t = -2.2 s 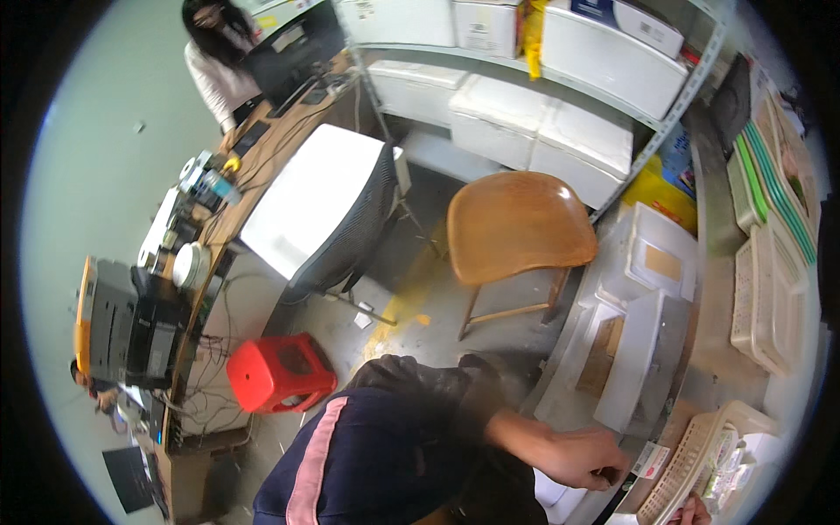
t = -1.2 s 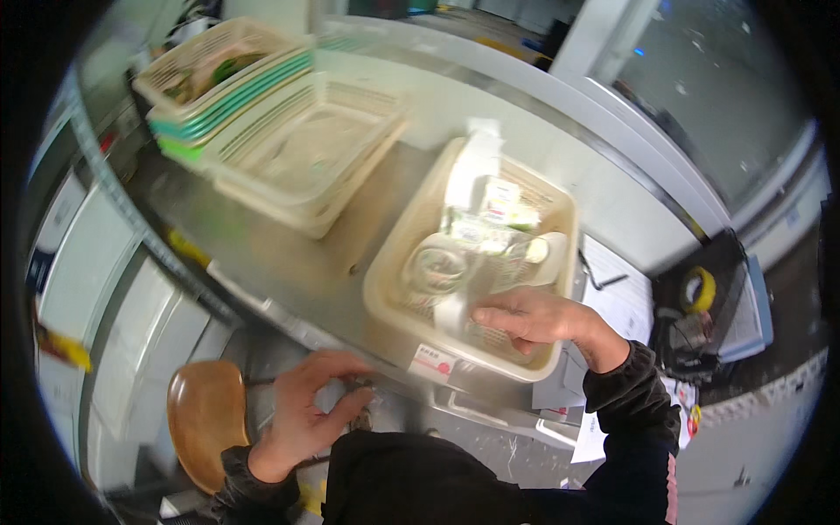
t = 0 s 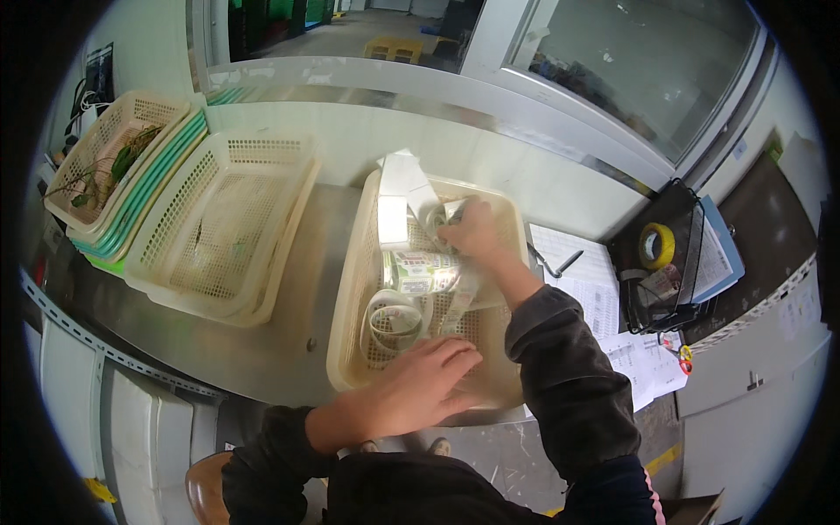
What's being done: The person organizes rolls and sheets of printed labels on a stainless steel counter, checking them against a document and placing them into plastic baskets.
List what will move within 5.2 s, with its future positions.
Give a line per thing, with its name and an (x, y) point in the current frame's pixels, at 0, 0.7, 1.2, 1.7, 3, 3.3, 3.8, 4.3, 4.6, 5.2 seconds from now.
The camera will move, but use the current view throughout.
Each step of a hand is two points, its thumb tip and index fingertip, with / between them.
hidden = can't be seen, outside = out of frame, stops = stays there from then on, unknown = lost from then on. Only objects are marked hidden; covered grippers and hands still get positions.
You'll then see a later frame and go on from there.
roll of green and white printed labels: (448, 220) (540, 228) (579, 336) (586, 387) (584, 395) (583, 397) (572, 387) (572, 396) (570, 396) (564, 403)
left hand: (476, 403)/(478, 359) (511, 344)/(508, 304) (566, 333)/(567, 315) (585, 395)/(578, 366) (579, 392)/(576, 379) (576, 393)/(571, 374) (569, 399)/(556, 362) (570, 404)/(560, 365) (562, 404)/(560, 363) (554, 386)/(551, 383)
right hand: (435, 226)/(469, 204) (552, 227)/(526, 216) (593, 345)/(559, 323) (589, 386)/(571, 368) (580, 393)/(564, 380) (582, 395)/(565, 380) (575, 392)/(570, 376) (576, 393)/(568, 378) (572, 394)/(569, 381) (565, 404)/(573, 381)

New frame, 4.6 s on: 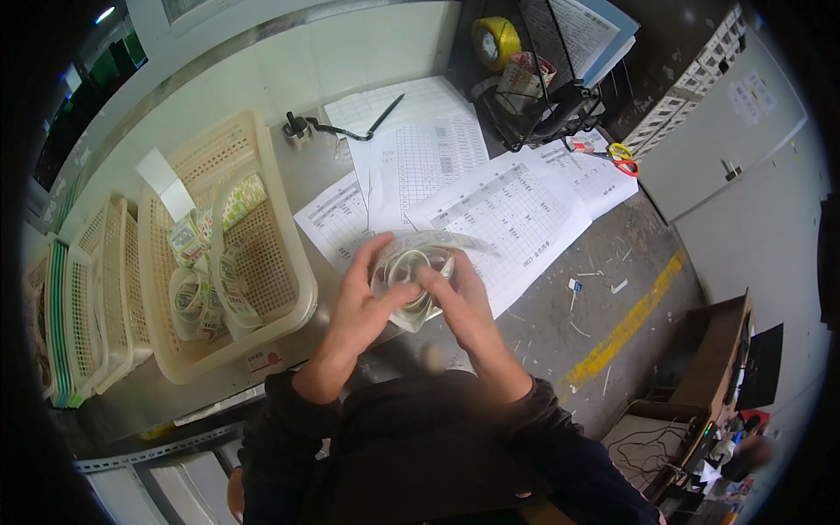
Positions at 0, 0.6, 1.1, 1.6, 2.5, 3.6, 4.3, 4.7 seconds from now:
roll of green and white printed labels: (413, 276) (413, 288) (408, 296) (407, 303) (416, 329) (420, 306) stops
left hand: (413, 289)/(395, 237) (396, 270)/(403, 265) (403, 273)/(404, 265) (410, 280)/(413, 279) (422, 308)/(421, 302) (419, 299)/(425, 272) (418, 271)/(423, 272) (414, 281)/(420, 272)
right hand: (421, 270)/(429, 251) (417, 288)/(435, 249) (416, 306)/(425, 270) (455, 287)/(451, 266) (430, 319)/(442, 277) (443, 294)/(441, 290) (438, 284)/(424, 290) (444, 278)/(429, 304)

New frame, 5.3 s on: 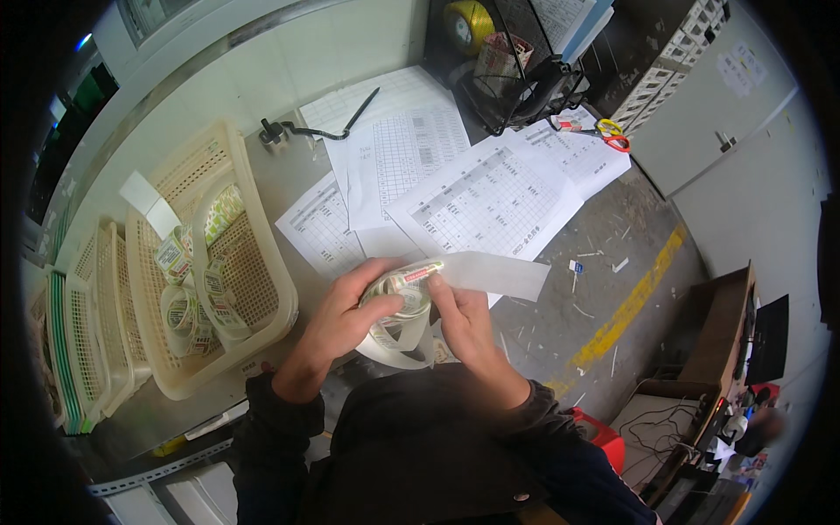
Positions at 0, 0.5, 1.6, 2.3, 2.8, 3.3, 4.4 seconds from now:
roll of green and white printed labels: (404, 299) (399, 295) (407, 298) (410, 297) (406, 299) (240, 301) (180, 193)
left hand: (397, 301)/(407, 268) (397, 303)/(403, 263) (393, 261)/(407, 258) (391, 254)/(407, 260) (406, 262)/(417, 255) (266, 255)/(277, 225) (169, 168)/(185, 176)
right hand: (435, 274)/(416, 289) (432, 271)/(417, 300) (431, 270)/(425, 301) (432, 269)/(419, 297) (438, 274)/(439, 277) (312, 361)/(286, 229) (190, 195)/(178, 162)

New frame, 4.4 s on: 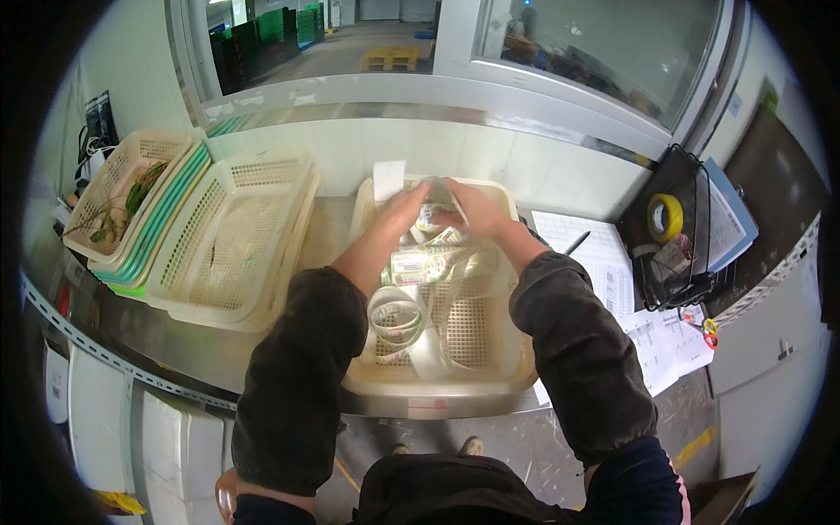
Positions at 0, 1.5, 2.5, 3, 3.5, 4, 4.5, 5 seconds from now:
left hand: (424, 182)/(416, 194) (469, 402)/(462, 365) (535, 429)/(535, 407) (540, 439)/(534, 416) (543, 445)/(536, 420) (528, 460)/(535, 430) (516, 472)/(526, 443) (531, 477)/(542, 448)
right hand: (434, 220)/(434, 183) (609, 397)/(621, 377) (598, 398)/(611, 375) stops

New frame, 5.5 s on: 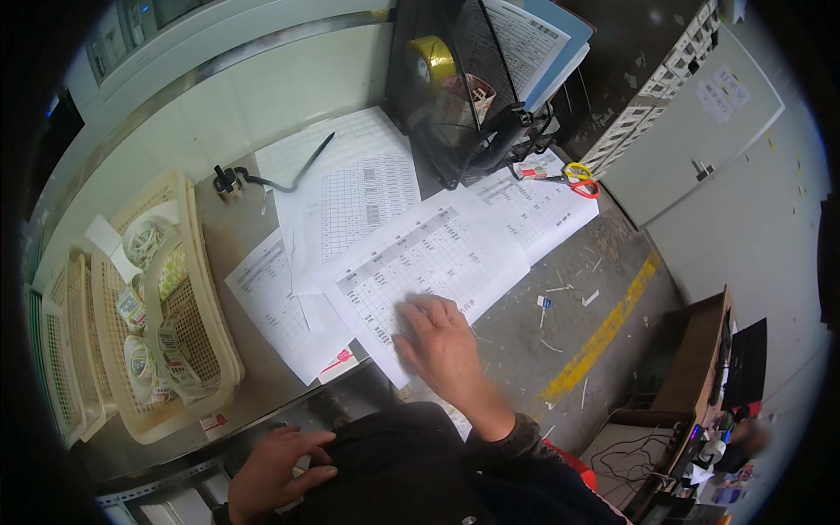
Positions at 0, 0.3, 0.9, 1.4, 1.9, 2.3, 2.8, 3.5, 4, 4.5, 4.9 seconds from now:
roll of green and white printed labels: (146, 366) (146, 366) (146, 366) (146, 366) (146, 366) (146, 366) (146, 366) (135, 330) (142, 310) (289, 341) (334, 343)
left hand: (335, 475)/(332, 440) (336, 476)/(334, 440) (327, 479)/(324, 441) (322, 484)/(315, 445) (315, 488)/(308, 451) (144, 455)/(143, 444) (141, 396)/(128, 381) (149, 358)/(144, 353) (127, 338)/(132, 310) (241, 312)/(264, 314) (298, 297)/(319, 295)
right hand: (405, 338)/(407, 305) (406, 339)/(407, 305) (404, 339)/(408, 308) (362, 387)/(358, 362) (350, 415)/(345, 393) (336, 436)/(328, 416) (319, 451)/(311, 434) (305, 458)/(294, 439) (232, 377)/(214, 336) (314, 350)/(318, 288) (345, 356)/(361, 283)

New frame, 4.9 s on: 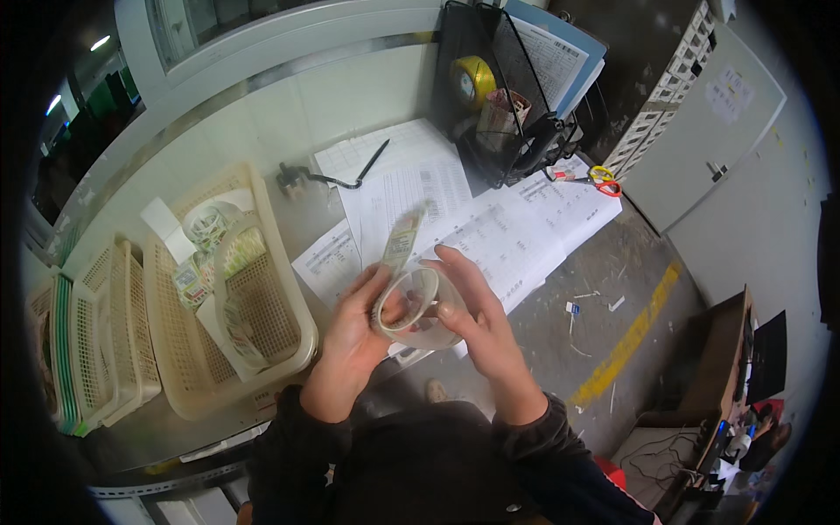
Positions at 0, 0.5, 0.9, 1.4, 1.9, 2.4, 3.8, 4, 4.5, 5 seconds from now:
roll of green and white printed labels: (415, 304) (422, 298) (422, 291) (418, 294) (411, 303) (393, 316) (421, 245) (418, 246) (407, 246) (404, 245)
left hand: (380, 267)/(399, 266) (428, 312)/(386, 241) (423, 300)/(394, 239) (411, 287)/(392, 239) (367, 271)/(406, 242) (350, 260)/(404, 245) (385, 281)/(377, 257) (402, 286)/(390, 261) (393, 277)/(389, 268) (390, 274)/(387, 268)
right hand: (431, 309)/(441, 250) (435, 304)/(448, 255) (446, 315)/(447, 262) (417, 325)/(448, 263) (394, 351)/(443, 278) (380, 377)/(420, 300) (430, 247)/(431, 247) (427, 250)/(427, 250) (415, 260)/(415, 249) (411, 266)/(415, 250)

